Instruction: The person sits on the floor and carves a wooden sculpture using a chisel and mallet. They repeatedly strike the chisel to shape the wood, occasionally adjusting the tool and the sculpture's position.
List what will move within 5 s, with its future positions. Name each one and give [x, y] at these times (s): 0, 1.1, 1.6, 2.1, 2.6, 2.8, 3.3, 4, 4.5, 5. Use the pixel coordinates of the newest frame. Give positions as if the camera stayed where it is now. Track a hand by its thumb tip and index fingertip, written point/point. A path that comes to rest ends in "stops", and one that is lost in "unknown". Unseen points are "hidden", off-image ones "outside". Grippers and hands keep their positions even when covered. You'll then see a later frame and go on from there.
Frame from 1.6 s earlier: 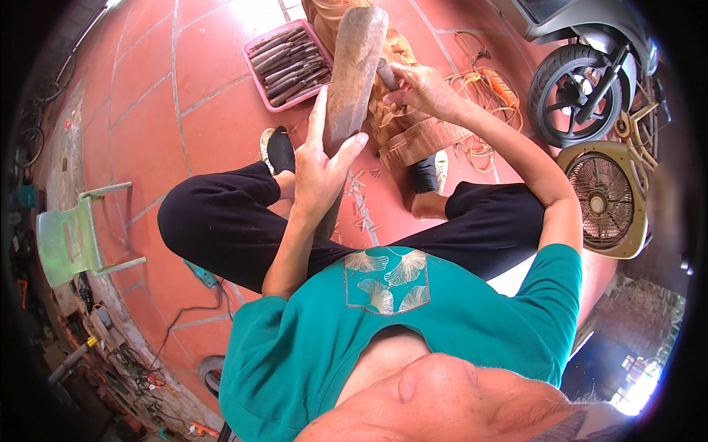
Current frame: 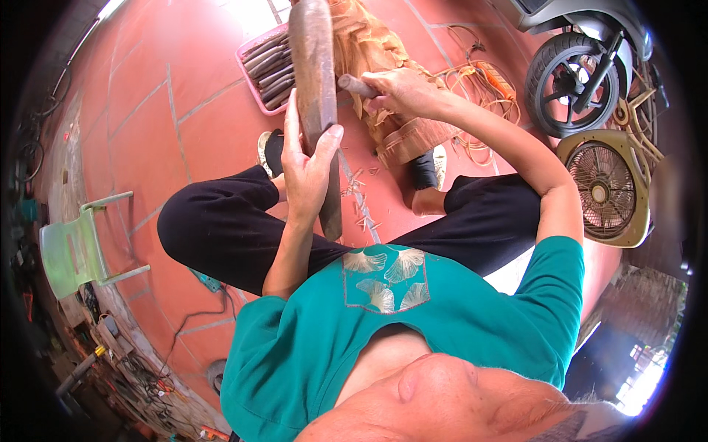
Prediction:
flat wooden mallet: [320, 114] [319, 126] [312, 121] [324, 122] [328, 113] [330, 117] [334, 123] [342, 122] [347, 118] [347, 118]
wooden-handled chisel: [363, 88] [348, 83] [361, 81] [385, 67] [372, 80] [374, 78] [390, 63] [415, 56] [420, 56] [427, 53]
left hand: [337, 130]/[301, 95] [326, 129]/[296, 96] [326, 129]/[296, 95] [336, 130]/[307, 92] [347, 136]/[311, 97] [343, 136]/[311, 95] [348, 136]/[318, 96] [357, 138]/[325, 98] [362, 139]/[329, 98] [363, 138]/[332, 96]
right hand: [373, 106]/[369, 87] [356, 102]/[356, 85] [366, 101]/[369, 84] [379, 85]/[391, 71] [379, 98]/[385, 84] [379, 94]/[383, 83] [385, 83]/[386, 66] [406, 69]/[409, 61] [412, 66]/[408, 52] [419, 59]/[416, 52]

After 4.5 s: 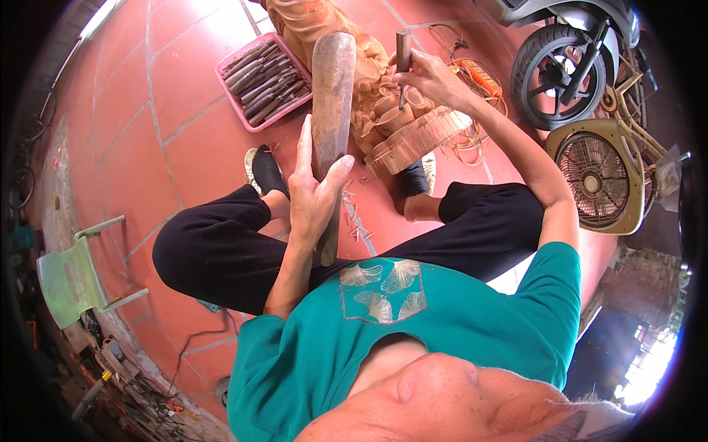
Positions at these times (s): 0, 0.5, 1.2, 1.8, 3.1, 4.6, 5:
flat wooden mallet: [331, 139] [331, 140] [330, 22] [324, 75] [318, 88] [307, 81] [278, 111]
wooden-handled chisel: [403, 65] [410, 60] [397, 56] [396, 60] [395, 66] [385, 72] [376, 74]
left hand: [348, 160]/[312, 118] [349, 160]/[315, 116] [368, 40]/outside [364, 60]/[353, 12] [359, 75]/[354, 19] [340, 65]/[337, 20] [306, 87]/[282, 21]
right hand: [395, 76]/[391, 61] [402, 67]/[399, 59] [392, 67]/[392, 61] [391, 66]/[391, 60] [391, 75]/[396, 68] [382, 85]/[387, 70] [376, 93]/[376, 72]

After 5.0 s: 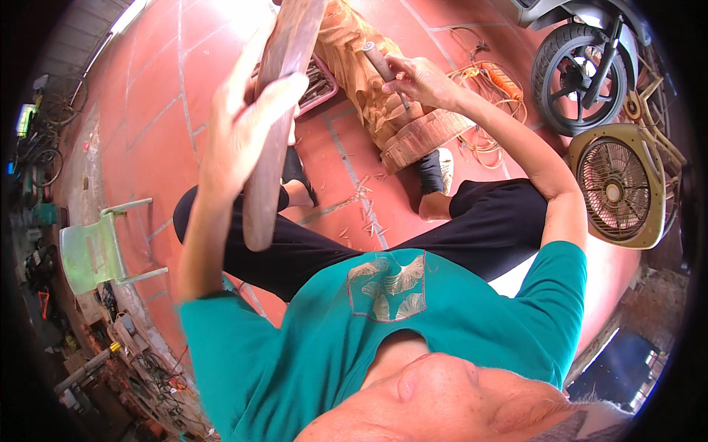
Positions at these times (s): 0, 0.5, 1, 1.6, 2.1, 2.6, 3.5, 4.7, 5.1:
flat wooden mallet: [279, 99] [309, 109] [321, 127] [328, 129] [322, 130] [311, 122] [329, 135] [323, 138] [310, 130]
wooden-handled chisel: [385, 72] [384, 74] [388, 74] [389, 75] [388, 73] [378, 83] [382, 77] [374, 85] [383, 74]
left hand: [299, 78]/[283, 25] [335, 118]/[296, 76] [335, 134]/[307, 99] [341, 139]/[314, 96] [337, 139]/[311, 95] [325, 138]/[291, 95] [340, 146]/[317, 101] [333, 142]/[307, 101] [324, 139]/[293, 99]
right hand: [385, 90]/[385, 70] [384, 91]/[385, 70] [387, 93]/[390, 72] [384, 94]/[389, 73] [387, 95]/[388, 71] [383, 103]/[378, 80] [382, 94]/[378, 69] [379, 100]/[375, 80] [380, 96]/[385, 74]

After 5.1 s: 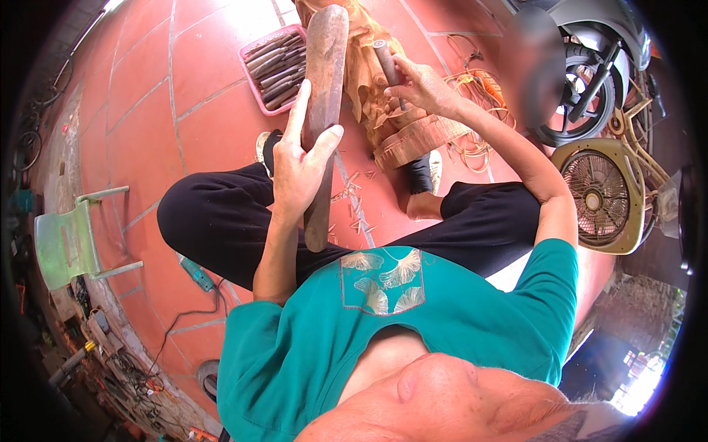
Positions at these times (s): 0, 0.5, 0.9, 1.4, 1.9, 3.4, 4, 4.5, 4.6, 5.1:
flat wooden mallet: [322, 119] [329, 131] [314, 113] [323, 130] [317, 119] [334, 132] [329, 133] [311, 130] [309, 128] [315, 129]
wooden-handled chisel: [391, 72] [376, 82] [372, 82] [381, 77] [369, 82] [438, 52] [419, 54] [382, 63] [384, 71] [373, 80]
left hand: [336, 129]/[305, 85] [338, 132]/[312, 87] [323, 127]/[290, 85] [336, 133]/[308, 92] [333, 131]/[300, 90] [344, 135]/[323, 96] [341, 135]/[319, 96] [323, 129]/[293, 94] [321, 129]/[293, 92] [334, 134]/[300, 95]
right hand: [386, 93]/[393, 72] [379, 99]/[376, 77] [378, 100]/[373, 77] [379, 93]/[385, 75] [371, 98]/[374, 80] [452, 41]/[418, 33] [428, 48]/[404, 42] [372, 74]/[377, 58] [373, 84]/[371, 66] [373, 95]/[378, 83]

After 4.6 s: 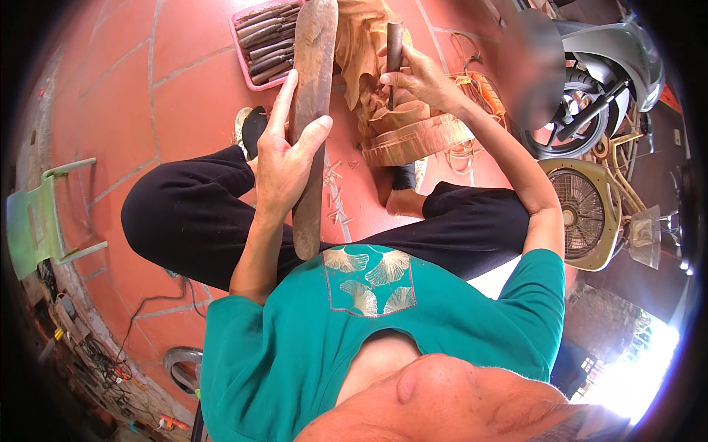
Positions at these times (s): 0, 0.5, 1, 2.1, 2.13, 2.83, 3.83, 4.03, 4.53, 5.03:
flat wooden mallet: [311, 117] [317, 118] [309, 107] [313, 122] [312, 119] [317, 129] [323, 107] [320, 105] [304, 104] [303, 135]
wooden-handled chisel: [394, 63] [379, 70] [366, 74] [381, 73] [381, 73] [381, 71] [390, 69] [383, 72] [380, 72] [418, 61]
left hand: [325, 121]/[297, 72] [338, 128]/[304, 76] [331, 122]/[296, 73] [326, 129]/[299, 75] [325, 130]/[298, 76] [333, 131]/[310, 83] [335, 124]/[307, 69] [333, 122]/[302, 66] [323, 123]/[290, 67] [323, 124]/[308, 100]
right hand: [380, 75]/[381, 54] [376, 86]/[383, 73] [369, 91]/[370, 78] [379, 90]/[384, 77] [380, 90]/[384, 77] [378, 84]/[383, 77] [388, 85]/[390, 80] [384, 89]/[385, 83] [384, 90]/[387, 83] [411, 74]/[404, 59]

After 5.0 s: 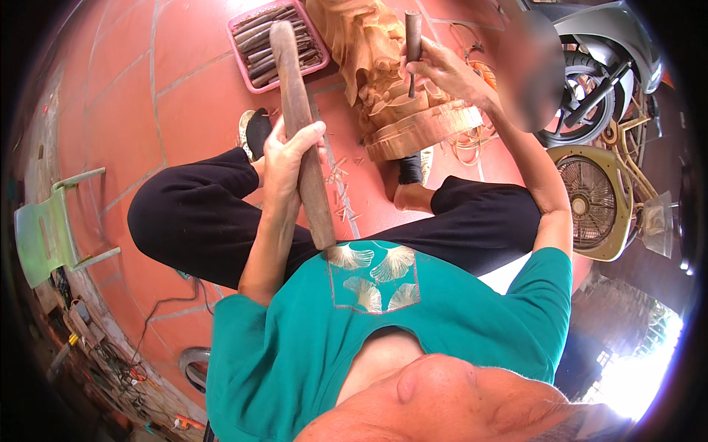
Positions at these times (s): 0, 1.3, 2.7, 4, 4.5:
wooden-handled chisel: [413, 52] [355, 102] [368, 87] [375, 80] [369, 87]
left hand: [319, 120]/[305, 98] [319, 141]/[308, 134] [328, 153]/[310, 130] [334, 158]/[321, 138] [327, 153]/[306, 135]
right hand: [406, 65]/[398, 51] [369, 118]/[356, 99] [377, 102]/[368, 91] [384, 90]/[377, 83] [382, 99]/[374, 91]

